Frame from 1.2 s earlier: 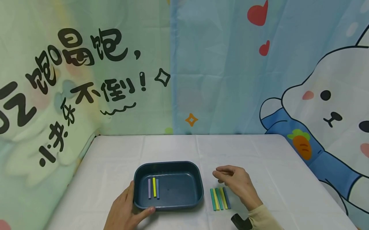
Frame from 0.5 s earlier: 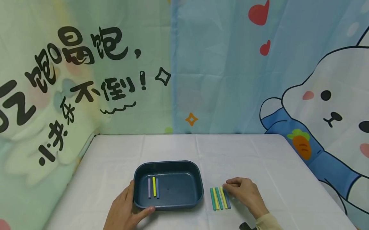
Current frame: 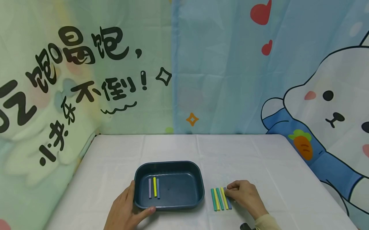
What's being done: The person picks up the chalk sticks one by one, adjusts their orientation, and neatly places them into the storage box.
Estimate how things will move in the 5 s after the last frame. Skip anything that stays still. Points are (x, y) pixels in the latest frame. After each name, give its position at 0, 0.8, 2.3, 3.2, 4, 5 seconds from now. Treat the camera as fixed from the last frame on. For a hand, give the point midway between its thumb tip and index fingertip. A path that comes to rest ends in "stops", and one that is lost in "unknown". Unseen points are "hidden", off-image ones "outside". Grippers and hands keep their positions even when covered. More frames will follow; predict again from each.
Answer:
blue chalk stick: (228, 199) (229, 199) (209, 180) (194, 176) (177, 174) (164, 185)
right hand: (235, 185) (235, 185) (218, 167) (205, 164) (189, 163) (178, 174)

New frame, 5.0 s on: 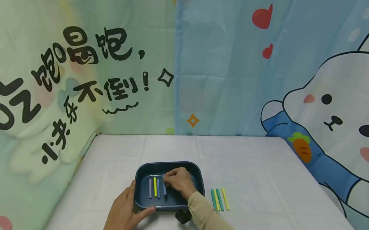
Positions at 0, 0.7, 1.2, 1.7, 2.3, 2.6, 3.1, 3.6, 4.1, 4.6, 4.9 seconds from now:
right hand: (178, 174) (176, 178) (176, 176) (176, 176) (181, 173) (185, 171) (193, 168) (202, 165) (216, 168) (231, 174) (234, 179)

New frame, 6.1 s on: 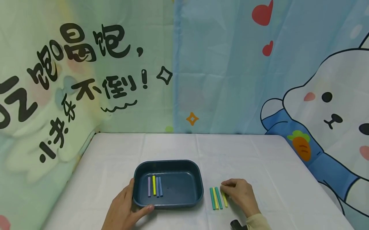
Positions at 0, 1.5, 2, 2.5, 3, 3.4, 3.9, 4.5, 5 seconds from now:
yellow chalk stick: (224, 196) (203, 180) (197, 177) (188, 176) (179, 175) (172, 179) (166, 182) (163, 186) (164, 186)
right hand: (231, 181) (212, 166) (206, 163) (198, 162) (190, 163) (183, 166) (179, 170) (176, 173) (177, 174)

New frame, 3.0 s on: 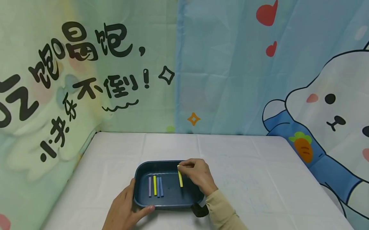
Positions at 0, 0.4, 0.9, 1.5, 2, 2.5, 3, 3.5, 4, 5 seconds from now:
yellow chalk stick: (180, 176) (173, 180) (167, 183) (164, 186) stops
right hand: (191, 163) (184, 167) (180, 170) (177, 173) (178, 175) (177, 174) (181, 173) (187, 171) (194, 169) (222, 169)

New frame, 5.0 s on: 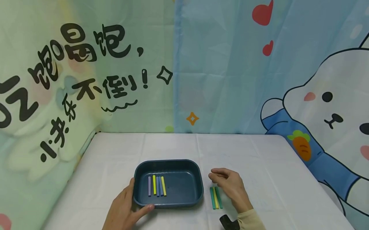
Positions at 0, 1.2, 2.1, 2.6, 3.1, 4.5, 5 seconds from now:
green chalk stick: (219, 197) (219, 197) (220, 196) (219, 194) (215, 184) (189, 171) (175, 175)
right hand: (220, 168) (228, 185) (228, 185) (227, 181) (224, 172) (200, 159) (188, 163)

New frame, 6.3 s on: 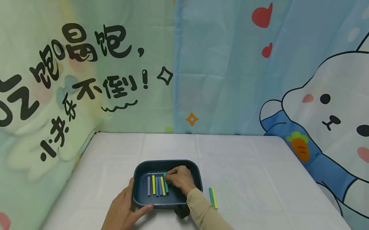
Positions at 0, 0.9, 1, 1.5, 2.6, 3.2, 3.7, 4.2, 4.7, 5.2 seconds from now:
right hand: (179, 172) (178, 172) (178, 172) (184, 167) (209, 163) (223, 171) (225, 180) (223, 184) stops

